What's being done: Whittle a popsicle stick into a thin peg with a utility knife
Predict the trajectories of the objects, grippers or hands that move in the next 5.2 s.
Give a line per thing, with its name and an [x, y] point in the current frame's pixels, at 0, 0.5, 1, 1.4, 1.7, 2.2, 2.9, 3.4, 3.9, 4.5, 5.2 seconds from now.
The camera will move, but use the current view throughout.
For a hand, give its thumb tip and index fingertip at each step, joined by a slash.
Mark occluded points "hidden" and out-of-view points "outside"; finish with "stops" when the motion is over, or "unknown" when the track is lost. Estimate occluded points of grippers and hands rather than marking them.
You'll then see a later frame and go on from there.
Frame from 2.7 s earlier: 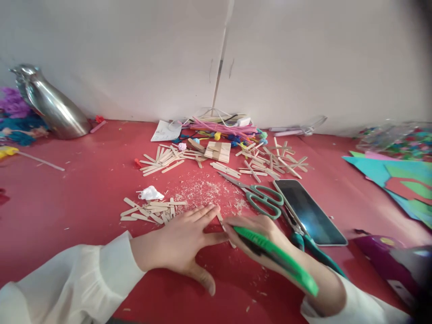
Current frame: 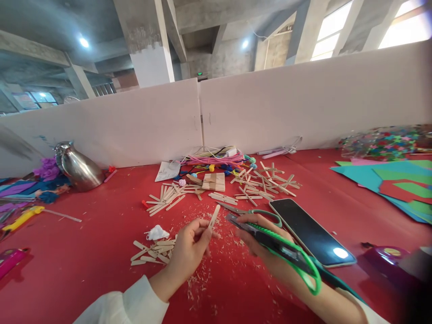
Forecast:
green utility knife: [273, 242] [255, 231] [246, 245] [237, 260] [242, 254] stops
wooden popsicle stick: [213, 221] [207, 218] [203, 215] [203, 216] [203, 215] [204, 217] stops
left hand: [212, 227]/[212, 228] [207, 223]/[205, 228] [206, 221]/[203, 227] [207, 222]/[207, 227] [207, 222]/[204, 227] [208, 224]/[202, 229] [208, 225]/[204, 231] stops
right hand: [239, 231]/[237, 224] [251, 235]/[233, 213] [240, 245]/[224, 213] [242, 262]/[215, 226] [229, 254]/[218, 229] [232, 254]/[218, 230] [234, 254]/[217, 227] stops

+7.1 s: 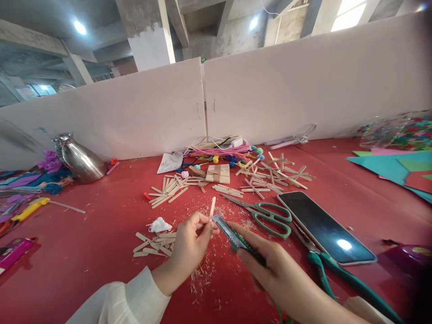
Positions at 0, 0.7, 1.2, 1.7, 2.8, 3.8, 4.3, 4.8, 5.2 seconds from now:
right hand: [238, 248]/[223, 220] [243, 249]/[222, 220] [237, 248]/[224, 221] [239, 247]/[224, 220] [241, 250]/[224, 221] [246, 251]/[224, 222] [240, 249]/[223, 224] stops

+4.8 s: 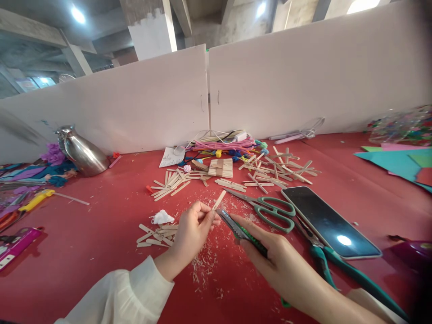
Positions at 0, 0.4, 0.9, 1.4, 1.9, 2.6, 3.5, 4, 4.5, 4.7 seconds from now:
green utility knife: [254, 242] [254, 242] [254, 242] [254, 251] [254, 251] [255, 240] [255, 243] [254, 244] [259, 225] [266, 218]
wooden popsicle stick: [217, 204] [216, 203] [216, 203] [217, 205] [216, 204] [216, 202] [219, 207] [218, 205] [233, 230] [241, 218]
left hand: [217, 208]/[212, 216] [217, 209]/[212, 215] [217, 209]/[213, 216] [216, 214]/[214, 220] [217, 212]/[213, 218] [216, 209]/[212, 216] [216, 213]/[214, 220] [216, 210]/[213, 218] [230, 232]/[227, 237] [225, 222]/[217, 234]
right hand: [243, 241]/[226, 215] [244, 242]/[226, 214] [244, 243]/[226, 213] [240, 239]/[229, 214] [240, 237]/[227, 214] [246, 238]/[228, 212] [244, 241]/[227, 216] [244, 241]/[226, 218] [241, 226]/[251, 230] [249, 219]/[256, 223]

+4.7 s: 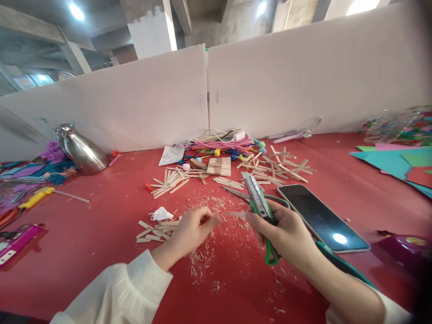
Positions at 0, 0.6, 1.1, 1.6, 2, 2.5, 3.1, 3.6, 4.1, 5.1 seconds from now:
green utility knife: [261, 213] [250, 232] [275, 266] [264, 268] [264, 269] [260, 268] [258, 270] [256, 275] [257, 275] [258, 270]
wooden popsicle stick: [237, 214] [215, 207] [228, 229] stops
left hand: [222, 218]/[214, 229] [223, 215]/[222, 229] [217, 228]/[217, 234] stops
right hand: [245, 214]/[251, 218] [239, 230]/[234, 222] [270, 260]/[245, 234] [264, 260]/[242, 234] [267, 262]/[243, 236] [254, 259]/[241, 240] [249, 262]/[236, 242] [244, 262]/[231, 243] [250, 266]/[236, 242] [249, 264]/[236, 243]

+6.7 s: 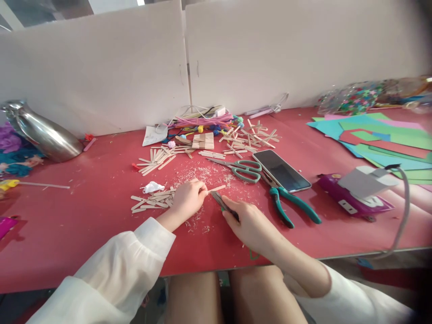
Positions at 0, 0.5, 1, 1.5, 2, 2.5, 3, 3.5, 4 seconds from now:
green utility knife: [234, 215] [236, 215] [235, 215] [249, 183] [219, 167] [218, 173] [221, 170] [217, 176] [221, 176]
wooden popsicle stick: [215, 190] [214, 189] [215, 189] [199, 166] [199, 167] [205, 174] [204, 173] [196, 172] [205, 184]
left hand: [205, 191]/[205, 195] [204, 190]/[206, 195] [205, 190]/[205, 196] [200, 175]/[197, 179] [204, 175]/[204, 177] [211, 181]/[207, 188] [209, 180]/[203, 184] [204, 175]/[203, 181] [200, 182]/[201, 185]
right hand: [227, 210]/[218, 201] [230, 212]/[220, 201] [229, 210]/[219, 197] [233, 185]/[233, 171] [206, 172]/[209, 172] [206, 177]/[210, 178] [207, 172]/[210, 172] [204, 180]/[207, 179] [214, 183]/[217, 185]

